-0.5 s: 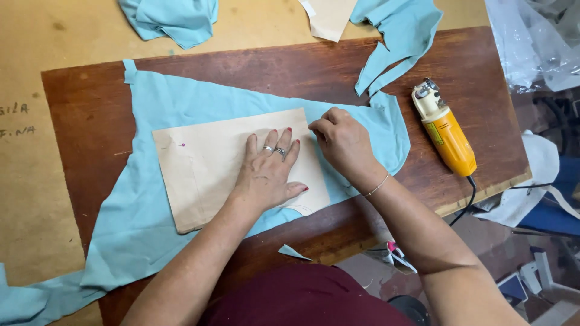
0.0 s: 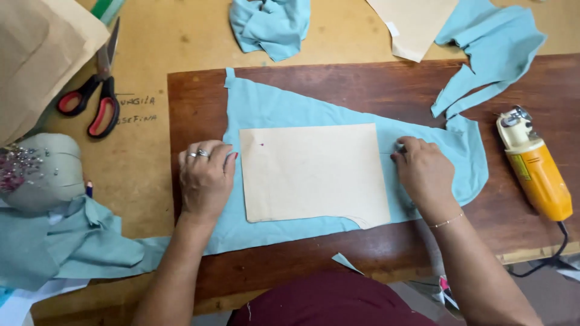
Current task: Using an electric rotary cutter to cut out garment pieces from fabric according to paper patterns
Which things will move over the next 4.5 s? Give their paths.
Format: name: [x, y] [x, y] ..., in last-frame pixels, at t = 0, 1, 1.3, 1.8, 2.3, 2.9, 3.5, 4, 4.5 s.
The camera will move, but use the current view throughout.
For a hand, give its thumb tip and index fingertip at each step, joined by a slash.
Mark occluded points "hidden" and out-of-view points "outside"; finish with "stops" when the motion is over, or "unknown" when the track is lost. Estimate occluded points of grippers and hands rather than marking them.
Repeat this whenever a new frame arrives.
large light blue fabric piece: [313, 112] [322, 114] [318, 115] [317, 114] [313, 112] [293, 108] stops
red-headed sewing pin: [262, 145] [262, 145] [262, 145] [262, 145] [262, 145] hidden hidden hidden [285, 117]
left hand: [237, 155]/[233, 152] [292, 195]/[274, 166] [263, 155]/[260, 147] [258, 148]/[246, 137] [252, 134]/[244, 127] [287, 166]/[279, 145] stops
right hand: [395, 157]/[399, 144] [283, 144]/[282, 147] [383, 112]/[392, 112] [370, 129]/[378, 131] [367, 125]/[372, 118] [310, 128]/[305, 121] [304, 131]/[305, 125] [305, 130]/[309, 128] [289, 120]/[283, 116]

